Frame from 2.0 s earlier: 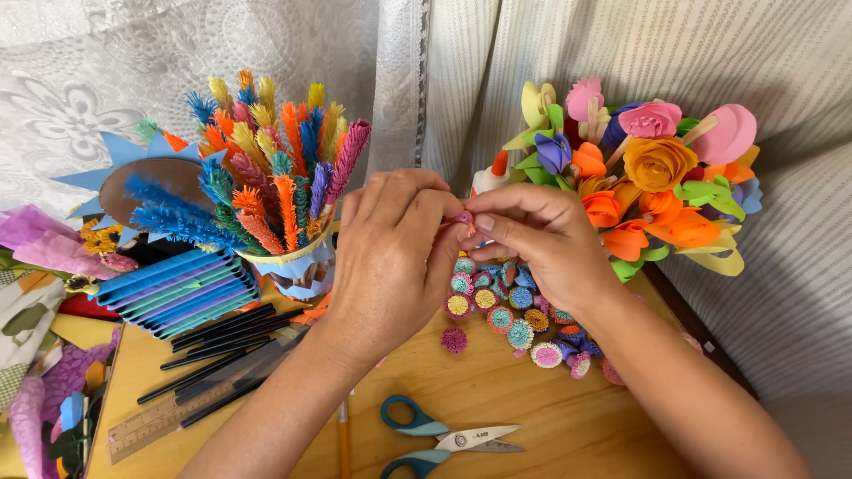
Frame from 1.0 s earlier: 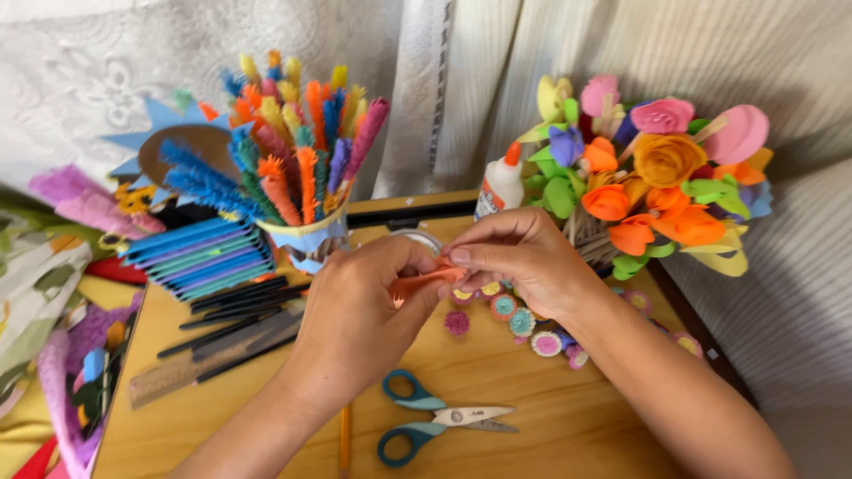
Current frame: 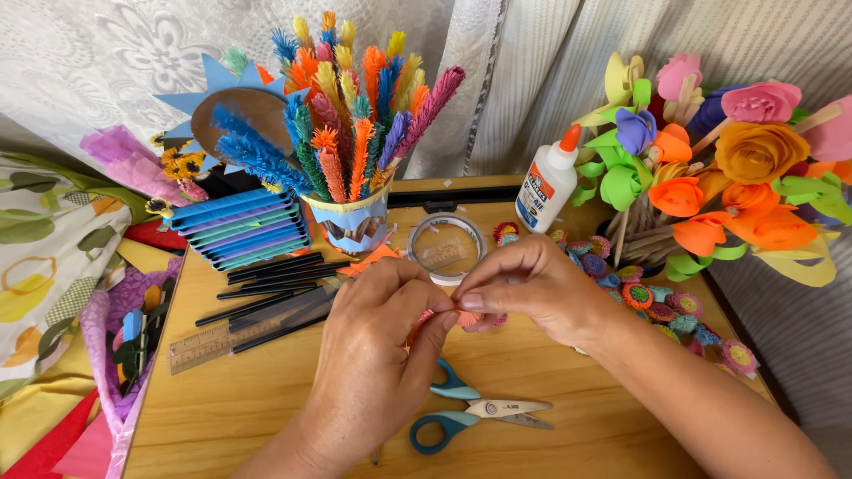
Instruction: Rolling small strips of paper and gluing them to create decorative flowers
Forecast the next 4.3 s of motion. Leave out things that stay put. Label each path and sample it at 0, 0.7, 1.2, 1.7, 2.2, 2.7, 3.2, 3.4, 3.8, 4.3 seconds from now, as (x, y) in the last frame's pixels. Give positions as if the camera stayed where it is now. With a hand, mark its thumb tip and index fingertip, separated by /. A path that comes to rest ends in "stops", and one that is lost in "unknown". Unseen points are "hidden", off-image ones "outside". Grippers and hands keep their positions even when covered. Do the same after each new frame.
orange fringed paper strip coil with pink center: (466, 315) (468, 314) (454, 305) (432, 287) (444, 291) (446, 294) (451, 310) (455, 314) (456, 314) (463, 326)
left hand: (451, 308)/(448, 309) (454, 316)/(456, 285) (441, 303)/(450, 286) (428, 290)/(423, 278) (438, 305)/(434, 296) (433, 304)/(436, 302) (433, 306)/(430, 309) (435, 309)/(433, 309) (437, 310)/(437, 311) (448, 321)/(474, 302)
right hand: (466, 302)/(458, 300) (472, 309)/(460, 300) (462, 288)/(439, 242) (451, 294)/(434, 271) (455, 283)/(447, 272) (456, 285)/(445, 273) (456, 299)/(445, 291) (460, 303)/(449, 293) (469, 307)/(447, 301) (468, 315)/(446, 270)

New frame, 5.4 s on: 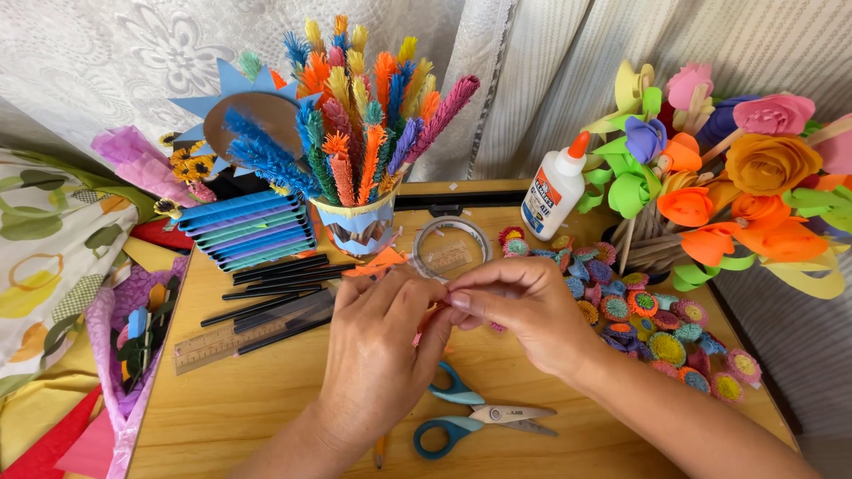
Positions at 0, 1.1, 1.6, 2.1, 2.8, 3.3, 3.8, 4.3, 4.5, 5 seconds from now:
orange fringed paper strip coil with pink center: (446, 298) (456, 308) (464, 312) (475, 327) (429, 275) (439, 293) (454, 293) (457, 303) (460, 309) (464, 314)
left hand: (449, 305)/(440, 296) (442, 300)/(434, 303) (445, 305)/(440, 306) (457, 318)/(483, 303) (429, 283)/(413, 275) (448, 297)/(431, 295) (445, 305)/(438, 309) (443, 300)/(435, 304) (443, 298)/(432, 306) (446, 306)/(441, 307)
right hand: (454, 301)/(450, 288) (459, 297)/(450, 292) (475, 299)/(452, 298) (475, 313)/(451, 270) (459, 292)/(429, 264) (451, 294)/(447, 285) (461, 281)/(455, 276) (459, 291)/(450, 286) (461, 296)/(452, 291) (469, 301)/(453, 299)

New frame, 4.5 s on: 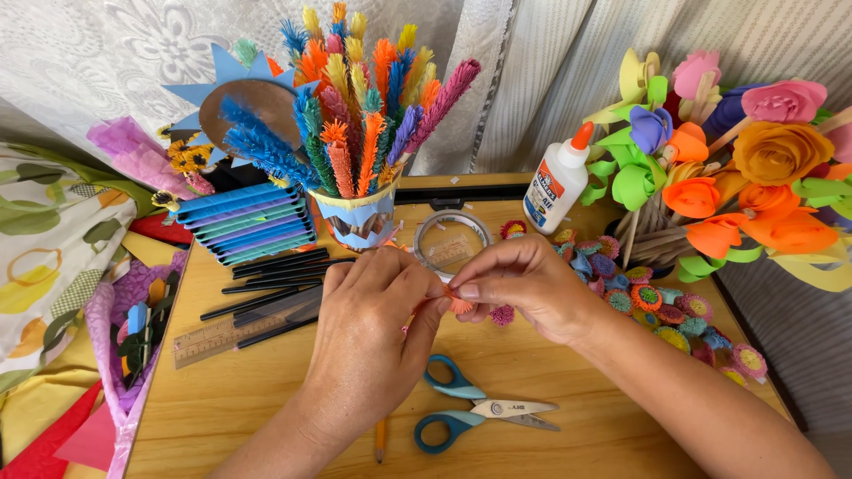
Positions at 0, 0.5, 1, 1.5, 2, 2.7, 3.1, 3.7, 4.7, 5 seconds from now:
orange fringed paper strip coil with pink center: (461, 303) (464, 309) (475, 320) (438, 272) (442, 282) (451, 292) (459, 306) (461, 307) (431, 271) (437, 280)
left hand: (443, 293)/(432, 301) (446, 301)/(441, 302) (457, 312)/(481, 295) (431, 275)/(424, 269) (444, 284)/(431, 284) (437, 295)/(430, 297) (440, 297)/(432, 299) (442, 297)/(435, 301) (427, 272)/(420, 270) (438, 282)/(421, 276)
right hand: (462, 291)/(453, 285) (470, 296)/(454, 294) (476, 305)/(448, 265) (461, 274)/(444, 242) (450, 287)/(440, 272) (458, 285)/(447, 275) (464, 297)/(451, 288) (477, 303)/(451, 291) (464, 271)/(436, 252) (452, 286)/(436, 269)

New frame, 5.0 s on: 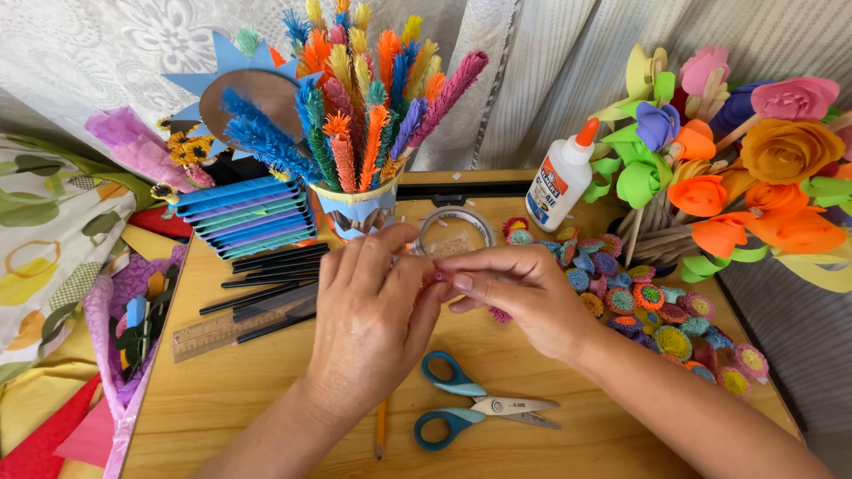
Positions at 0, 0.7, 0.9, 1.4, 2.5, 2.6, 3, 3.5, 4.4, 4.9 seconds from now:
orange fringed paper strip coil with pink center: (441, 277) (454, 283) (456, 286) (462, 301) (474, 317) (469, 306) (452, 288) (443, 277) (452, 285) (458, 299)
left hand: (442, 279)/(424, 273) (445, 295)/(433, 300) (443, 291)/(434, 291) (445, 294)/(435, 297) (459, 306)/(479, 292) (448, 299)/(468, 288) (446, 287)/(439, 279) (440, 278)/(431, 272) (445, 289)/(434, 288) (446, 290)/(438, 296)
right hand: (456, 283)/(439, 266) (463, 271)/(454, 267) (461, 275)/(452, 270) (465, 291)/(456, 283) (474, 295)/(447, 260) (471, 289)/(449, 256) (462, 271)/(457, 264) (455, 279)/(441, 265) (463, 281)/(455, 270) (463, 293)/(452, 284)

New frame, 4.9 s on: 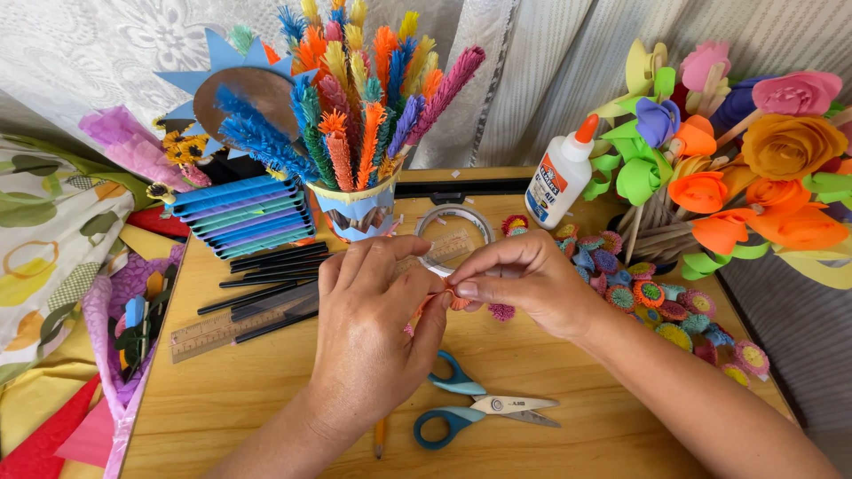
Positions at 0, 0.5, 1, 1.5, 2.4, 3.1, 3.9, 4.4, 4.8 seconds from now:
orange fringed paper strip coil with pink center: (457, 298) (457, 290) (458, 305) (465, 297) (422, 261) (441, 279) (450, 270) stops
left hand: (445, 289)/(436, 295) (445, 288)/(439, 287) (444, 294)/(433, 295) (451, 292)/(456, 266) (419, 263)/(410, 253) (445, 279)/(432, 279) (444, 292)/(439, 290) (443, 283)/(432, 289) (440, 286)/(438, 288)
right hand: (462, 292)/(451, 282) (461, 279)/(452, 272) (461, 295)/(452, 288) (472, 290)/(461, 277) (452, 287)/(427, 250) (452, 284)/(443, 264) (466, 265)/(456, 245) (462, 266)/(452, 250) (459, 270)/(449, 258)

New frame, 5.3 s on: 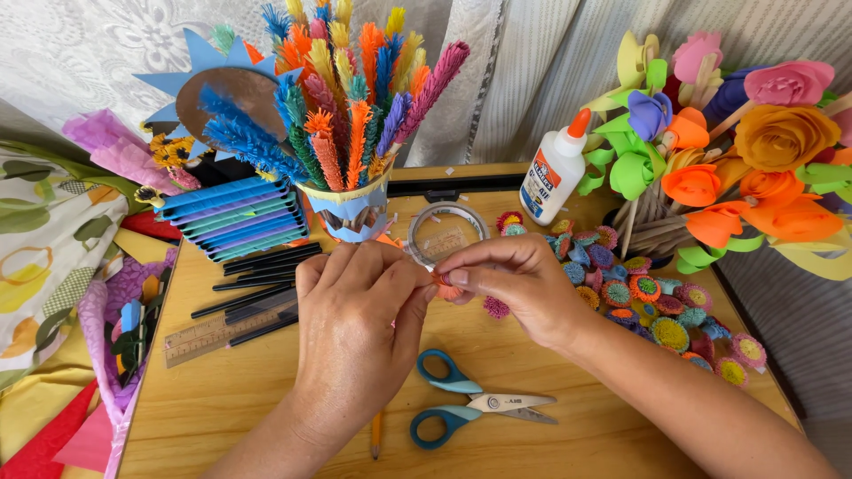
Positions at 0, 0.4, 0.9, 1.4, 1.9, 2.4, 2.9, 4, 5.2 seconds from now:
orange fringed paper strip coil with pink center: (449, 287) (450, 296) (462, 317) (442, 280) (426, 266) (435, 281) (445, 279) (454, 298) (416, 266)
left hand: (427, 280)/(424, 283) (432, 281)/(427, 288) (452, 306)/(463, 290) (431, 284)/(440, 271) (424, 269)/(419, 256) (442, 287)/(433, 277) (428, 286)/(422, 295) (436, 289)/(428, 288) (412, 259)/(401, 259)
right hand: (451, 275)/(438, 268) (453, 284)/(440, 279) (461, 308)/(431, 251) (467, 269)/(428, 217) (450, 277)/(431, 251) (448, 277)/(444, 266) (453, 270)/(446, 263) (462, 307)/(444, 282) (445, 291)/(420, 251)

